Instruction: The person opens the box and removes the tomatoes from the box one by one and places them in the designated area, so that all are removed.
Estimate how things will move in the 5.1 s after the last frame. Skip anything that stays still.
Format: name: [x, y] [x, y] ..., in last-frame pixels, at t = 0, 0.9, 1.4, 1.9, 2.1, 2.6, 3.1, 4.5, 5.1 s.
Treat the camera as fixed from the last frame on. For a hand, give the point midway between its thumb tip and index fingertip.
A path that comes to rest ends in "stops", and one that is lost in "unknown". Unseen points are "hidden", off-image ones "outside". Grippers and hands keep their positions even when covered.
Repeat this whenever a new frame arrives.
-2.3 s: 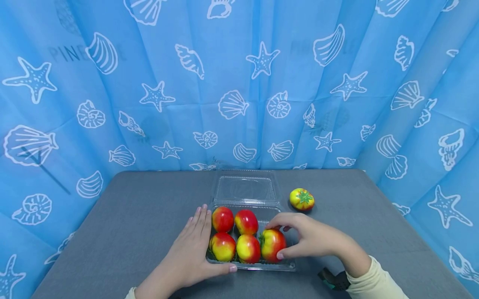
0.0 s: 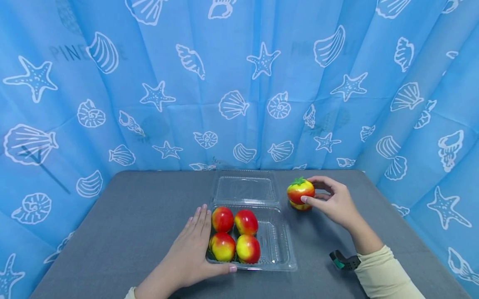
red and yellow tomato: [300, 192] [320, 183] [328, 185] [329, 192] [328, 193] [327, 196] stops
right hand: [309, 189] [330, 180] [338, 182] [338, 187] [337, 189] [336, 192] [336, 191] [331, 194] [331, 191]

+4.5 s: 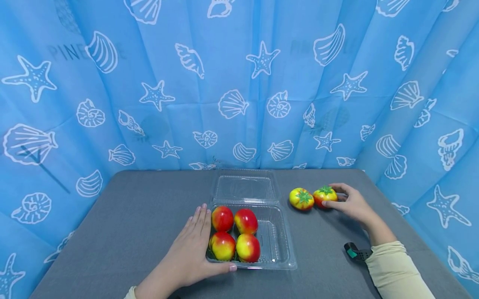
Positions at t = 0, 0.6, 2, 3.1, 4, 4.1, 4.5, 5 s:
right hand: [331, 193] [330, 190] [304, 188] [259, 240] [253, 246] [253, 246] unknown

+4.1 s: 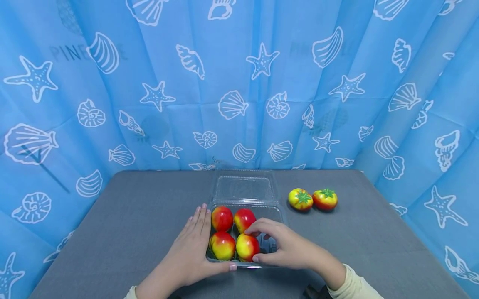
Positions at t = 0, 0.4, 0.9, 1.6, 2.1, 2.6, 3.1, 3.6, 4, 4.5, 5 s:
red and yellow tomato: [248, 248] [248, 247] [248, 247] [248, 245] [250, 242] [253, 237] [263, 223] [276, 210] [290, 197] [308, 185] [319, 178]

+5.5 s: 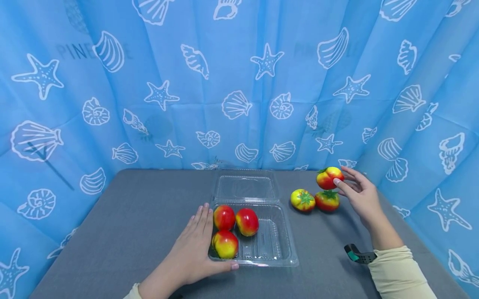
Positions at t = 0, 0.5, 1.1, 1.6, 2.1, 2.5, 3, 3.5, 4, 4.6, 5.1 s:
red and yellow tomato: [330, 179] [337, 179] [347, 183] [348, 189] [346, 194] [347, 194] [349, 194] [351, 195] [352, 197] [355, 200] [356, 202]
right hand: [343, 173] [350, 176] [359, 181] [361, 186] [358, 191] [359, 192] [363, 192] [364, 192] [365, 191] [367, 189] [362, 183]

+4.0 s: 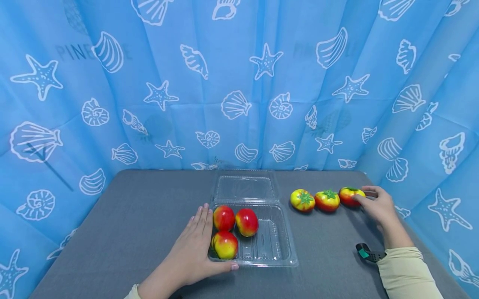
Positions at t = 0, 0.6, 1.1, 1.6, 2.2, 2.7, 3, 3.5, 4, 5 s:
right hand: [365, 191] [367, 189] [362, 183] [344, 175] [316, 183] [297, 194] [287, 201] [270, 216] [247, 235] [252, 224]

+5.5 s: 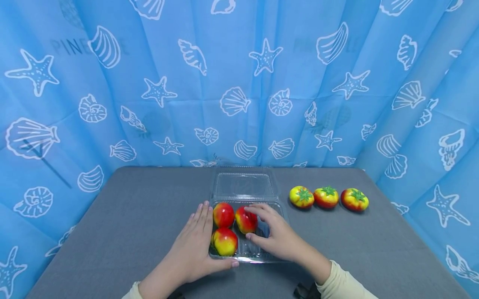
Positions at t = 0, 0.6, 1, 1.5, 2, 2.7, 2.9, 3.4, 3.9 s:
red and yellow tomato: [246, 220] [247, 232] [247, 230] [258, 214] [277, 199] [292, 196] [295, 198] [299, 205] [300, 211]
right hand: [249, 222] [248, 230] [248, 227] [262, 211] [285, 194] [300, 190] [303, 193] [308, 200] [307, 204]

